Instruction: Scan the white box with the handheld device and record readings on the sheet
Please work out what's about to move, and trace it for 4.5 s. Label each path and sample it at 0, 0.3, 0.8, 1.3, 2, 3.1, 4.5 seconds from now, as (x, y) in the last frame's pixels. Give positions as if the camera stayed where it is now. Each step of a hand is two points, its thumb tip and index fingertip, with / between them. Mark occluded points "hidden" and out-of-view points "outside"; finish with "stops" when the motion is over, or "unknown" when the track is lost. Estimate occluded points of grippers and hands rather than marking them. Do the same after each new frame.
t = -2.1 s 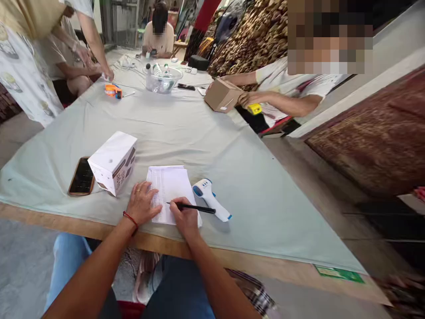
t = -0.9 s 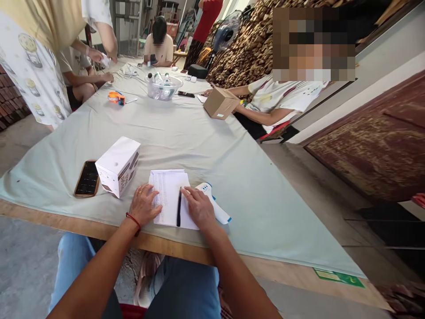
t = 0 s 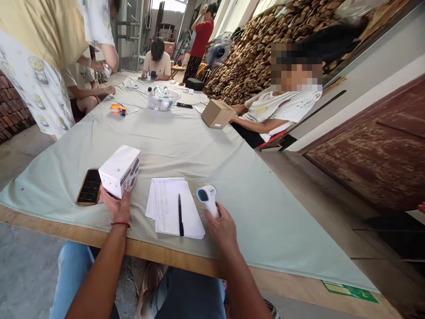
white printed box: (120, 171) (130, 175) (142, 178) (142, 178) (141, 178) (120, 170) (121, 171)
white and blue infrared thermometer: (210, 201) (188, 209) (154, 207) (153, 207) (153, 206) (196, 221) (206, 205)
left hand: (128, 188)/(103, 181) (126, 188)/(112, 179) (130, 186)/(127, 180) (130, 187)/(126, 181) (130, 187)/(124, 180) (127, 188)/(104, 182) (160, 214)/(162, 199)
right hand: (207, 209)/(209, 204) (176, 215)/(174, 204) (146, 210)/(147, 216) (145, 209)/(144, 213) (145, 210)/(146, 214) (188, 224)/(185, 229) (204, 210)/(206, 202)

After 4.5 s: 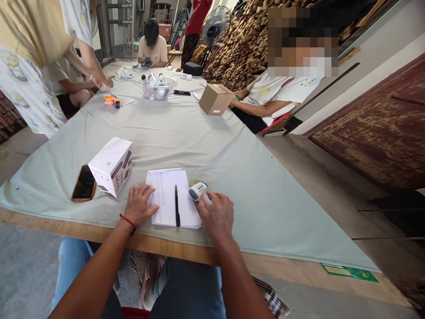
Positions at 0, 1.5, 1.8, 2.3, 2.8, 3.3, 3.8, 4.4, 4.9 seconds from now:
white and blue infrared thermometer: (202, 195) (206, 203) stops
black pen: (177, 206) (194, 212) (203, 218) (191, 210) (186, 207) stops
left hand: (156, 206)/(157, 191) (160, 208)/(161, 199) stops
right hand: (200, 200)/(202, 192) (172, 205)/(172, 205) (179, 203)/(180, 204) (171, 204)/(171, 205) stops

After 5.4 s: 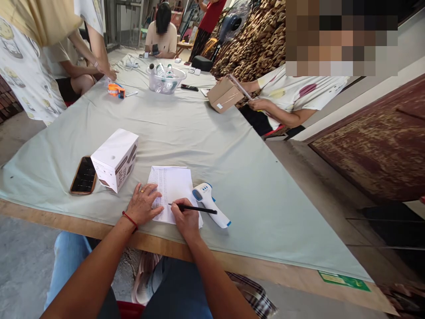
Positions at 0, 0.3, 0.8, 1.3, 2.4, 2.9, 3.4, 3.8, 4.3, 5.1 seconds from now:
white printed box: (116, 159) (116, 159) (116, 159) (111, 156) (132, 164) (132, 164) (132, 164) (127, 162) (115, 158) (116, 159)
white and blue infrared thermometer: (211, 204) (211, 204) (211, 204) (204, 196) (143, 193) (143, 195) (144, 195) (157, 198) (210, 211) (207, 195)
black pen: (194, 208) (193, 209) (180, 205) (175, 206) stops
left hand: (162, 207)/(161, 198) (161, 207)/(161, 198) (142, 191)/(137, 181) (120, 176)/(94, 169) (119, 175)/(116, 169) (118, 175)/(115, 169) (130, 178)/(114, 169) (128, 179)/(107, 167) (128, 180)/(102, 170) (159, 211)/(158, 192)
right hand: (173, 204)/(173, 207) (174, 203)/(174, 206) (183, 203)/(180, 184) (203, 204)/(211, 195) (135, 195)/(136, 204) (136, 196)/(136, 204) (137, 197)/(138, 205) (152, 201)/(149, 210) (199, 212)/(192, 216) (203, 202)/(210, 193)

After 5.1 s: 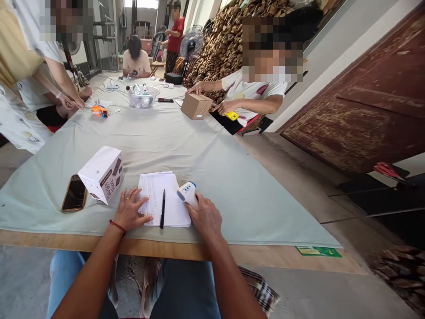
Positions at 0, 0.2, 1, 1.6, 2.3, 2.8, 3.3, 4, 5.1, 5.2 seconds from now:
black pen: (163, 209) (163, 209) (164, 205) (185, 209) (176, 209) stops
left hand: (150, 218)/(147, 200) (151, 219)/(148, 201) (154, 227)/(151, 204) (149, 211)/(152, 205) (152, 221)/(154, 213) stops
right hand: (189, 203)/(194, 194) (189, 201)/(194, 195) (165, 200)/(159, 192) (167, 204)/(168, 204) (162, 209)/(162, 211) stops

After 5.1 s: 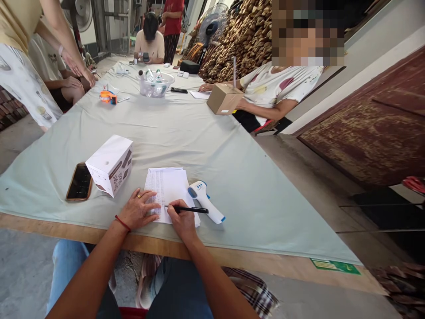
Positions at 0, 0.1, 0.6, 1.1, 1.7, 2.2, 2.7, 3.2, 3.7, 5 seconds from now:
white printed box: (110, 165) (110, 165) (110, 165) (110, 165) (110, 165) (110, 165) (109, 164) (134, 173) stops
white and blue infrared thermometer: (205, 201) (205, 201) (205, 201) (205, 201) (205, 201) (205, 201) (199, 194) (169, 196) (147, 180) (148, 181)
black pen: (187, 209) (187, 209) (187, 209) (187, 208) (193, 216) (178, 208) stops
right hand: (170, 206)/(170, 208) (170, 206)/(170, 208) (170, 207)/(170, 208) (171, 206)/(171, 208) (180, 200)/(177, 198) (180, 201)/(168, 192) (198, 201)/(203, 196) (161, 201)/(161, 205) (140, 182)/(142, 193) (140, 184)/(143, 194)

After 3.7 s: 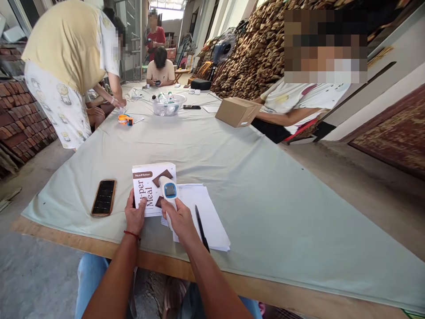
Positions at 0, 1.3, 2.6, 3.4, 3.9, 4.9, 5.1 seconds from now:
white printed box: (154, 188) (154, 188) (132, 181) stops
white and blue infrared thermometer: (169, 197) (170, 198) (254, 234) (231, 212) (238, 226) stops
black pen: (202, 228) (202, 228) (202, 228) (202, 228) (200, 222) (219, 231) (216, 232)
left hand: (144, 198)/(137, 188) (145, 198)/(138, 189) (170, 217)/(175, 205) (183, 242)/(181, 219) (184, 242)/(182, 219) (188, 244)/(185, 230) (188, 244)/(185, 230)
right hand: (162, 198)/(164, 210) (162, 200)/(165, 211) (245, 238)/(244, 225) (216, 218)/(217, 211) (201, 219)/(191, 208) (194, 226)/(194, 227) (193, 227)/(192, 228)

